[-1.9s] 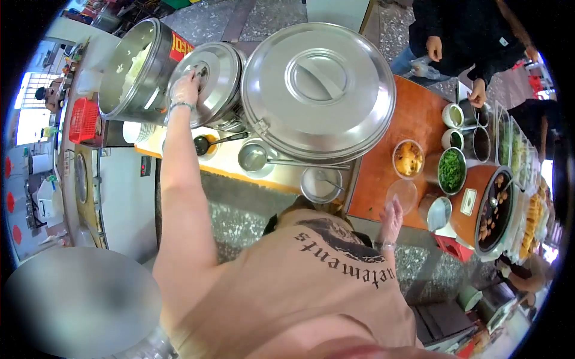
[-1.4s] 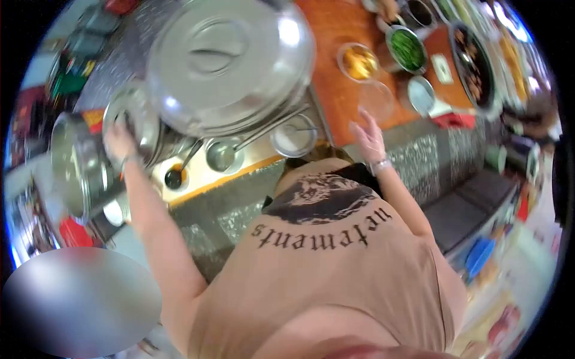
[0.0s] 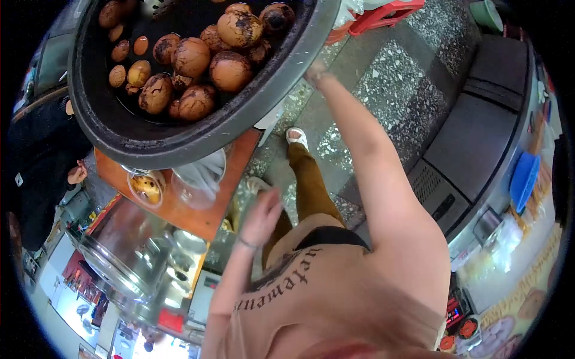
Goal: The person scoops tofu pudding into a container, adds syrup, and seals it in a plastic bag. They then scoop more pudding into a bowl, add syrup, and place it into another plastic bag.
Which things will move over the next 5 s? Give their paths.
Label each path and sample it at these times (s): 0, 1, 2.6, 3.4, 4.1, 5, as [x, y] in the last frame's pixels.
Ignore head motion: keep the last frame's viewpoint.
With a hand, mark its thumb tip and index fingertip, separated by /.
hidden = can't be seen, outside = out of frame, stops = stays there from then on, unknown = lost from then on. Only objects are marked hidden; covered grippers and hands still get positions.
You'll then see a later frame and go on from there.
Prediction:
clear round plastic lid: [195, 189] [195, 189] [195, 189] [195, 189] [197, 195] [142, 199]
clear plastic carrier bag: hidden [311, 101] [316, 103] [210, 264] [190, 231] [197, 234]
left hand: [279, 207]/[274, 190] [282, 113]/[292, 112] [305, 155]/[299, 155] [181, 282]/[178, 275] [179, 256]/[177, 255] [192, 247]/[188, 239]
right hand: [296, 58]/[301, 55] [347, 100]/[340, 98] [317, 133]/[326, 128] [193, 254]/[198, 260] [189, 207]/[179, 186] [146, 214]/[131, 214]

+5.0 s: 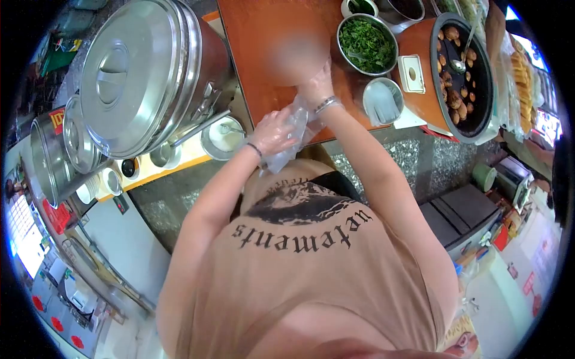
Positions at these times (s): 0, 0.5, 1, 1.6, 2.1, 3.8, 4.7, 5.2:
clear round plastic lid: [304, 65] [294, 48] [291, 57] [295, 54] [297, 58] stops
clear plastic carrier bag: [289, 136] [284, 134] [284, 134] [284, 134] [284, 134] [272, 109] [254, 122] [253, 123]
left hand: [295, 142]/[290, 133] [279, 60]/[271, 51] [278, 55]/[272, 42] [289, 51]/[285, 33] [292, 91]/[280, 75] [221, 89]/[228, 68] [186, 99]/[196, 75] [287, 130]/[279, 117]
right hand: [300, 77]/[290, 59] [289, 65]/[299, 39] [292, 64]/[298, 41] [289, 72]/[295, 43] [318, 93]/[336, 76] [307, 121]/[304, 118] [312, 103]/[302, 105] [297, 110]/[286, 110]

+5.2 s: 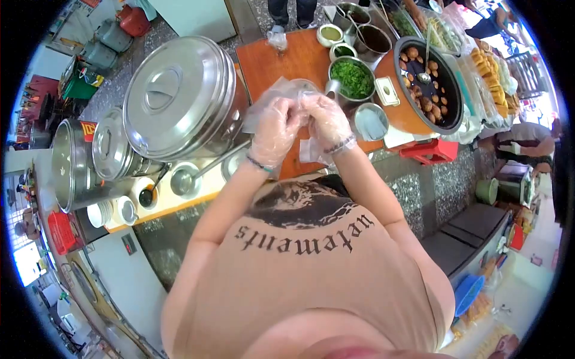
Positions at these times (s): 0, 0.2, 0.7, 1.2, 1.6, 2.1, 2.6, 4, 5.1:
clear container of tofu pudding: [302, 92] [302, 92] [302, 92] [302, 92] [302, 92] [302, 92] [302, 92] [302, 92] [290, 135]
clear round plastic lid: [302, 90] [302, 90] [302, 90] [302, 90] [302, 90] [302, 90] [302, 90] [302, 90] [289, 133]
clear plastic carrier bag: [280, 103] [302, 121] [302, 117] [292, 116] [297, 121] [293, 123] [300, 134] [292, 132] [283, 138]
left hand: [300, 116]/[295, 108] [294, 115]/[293, 118] [292, 128]/[290, 128] [297, 126]/[296, 127] [288, 121]/[292, 125] [256, 129]/[257, 130] [283, 122]/[280, 102] [280, 139]/[269, 132] [280, 138]/[274, 128]
right hand: [306, 102]/[299, 104] [309, 107]/[305, 110] [299, 115]/[297, 118] [306, 111]/[300, 117] [302, 118]/[300, 121] [331, 114]/[326, 112] [325, 118]/[323, 110] [306, 126]/[308, 121] [306, 129]/[309, 133]

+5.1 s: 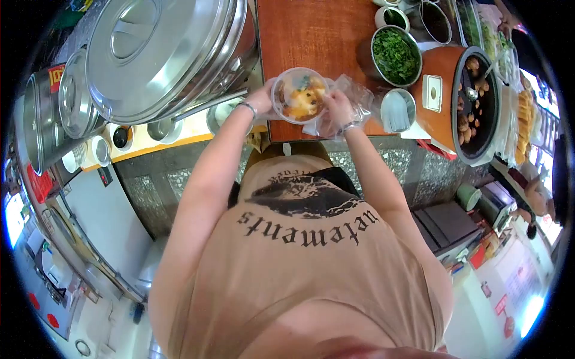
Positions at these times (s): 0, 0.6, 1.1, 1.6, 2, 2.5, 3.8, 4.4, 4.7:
clear container of tofu pudding: [300, 96] [298, 94] [298, 95] [309, 90] [328, 52] [317, 49] stops
clear round plastic lid: [300, 94] [298, 92] [298, 94] [309, 88] [328, 50] [316, 46] stops
clear plastic carrier bag: [292, 103] [297, 97] [297, 90] [311, 84] [329, 53] [324, 51] [317, 50] [311, 44] [327, 43]
small filled plastic bag: outside outside outside outside outside outside outside outside [309, 46]
left hand: [288, 100]/[283, 82] [280, 103]/[282, 81] [275, 119]/[271, 103] [283, 66]/[287, 70] [319, 41]/[319, 46] [302, 53]/[305, 54] [296, 48]/[302, 53] [272, 38]/[280, 36] [294, 37]/[302, 29]
right hand: [323, 96]/[325, 101] [320, 66]/[325, 72] [320, 117]/[324, 118] [361, 59]/[355, 56] [369, 49]/[367, 44] [389, 101]/[392, 100] [325, 28]/[327, 21] outside [316, 38]/[307, 38]

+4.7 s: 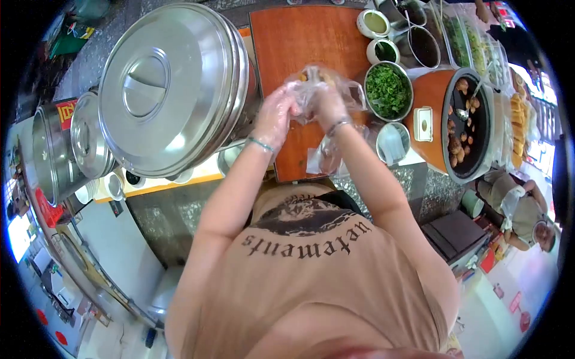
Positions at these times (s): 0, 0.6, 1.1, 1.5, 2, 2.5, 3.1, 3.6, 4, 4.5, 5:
large steel pot lid: [165, 88] [165, 88] [166, 93] [145, 112] [61, 151] [80, 134] [78, 144] stops
clear plastic carrier bag: [323, 92] [307, 102] [307, 102] [307, 102] [307, 102] [307, 102] [307, 102] hidden hidden hidden hidden
small filled plastic bag: [307, 94] [284, 108] [284, 108] hidden hidden hidden hidden hidden hidden hidden hidden
white bowl: [83, 193] [83, 193] [83, 193] [83, 193] [83, 193] [83, 193] [81, 193] [80, 192] [101, 175] [95, 178] [78, 199]
left hand: [294, 96]/[300, 85] [205, 87]/[196, 71] [158, 103]/[160, 93] [126, 116]/[129, 106] [49, 157]/[51, 150] [68, 140]/[71, 134] [62, 158]/[59, 146] [77, 215]/[76, 215] [94, 193]/[93, 193] [92, 192]/[95, 193] [74, 218]/[74, 216]
right hand: [313, 87]/[305, 87] [353, 136]/[352, 120] [298, 143]/[295, 126] [244, 168]/[254, 150] [220, 214]/[224, 196] [212, 210]/[215, 193] [207, 211]/[207, 194] [182, 210]/[185, 197] [162, 214]/[168, 206] [172, 222]/[181, 217] [221, 209]/[229, 204]

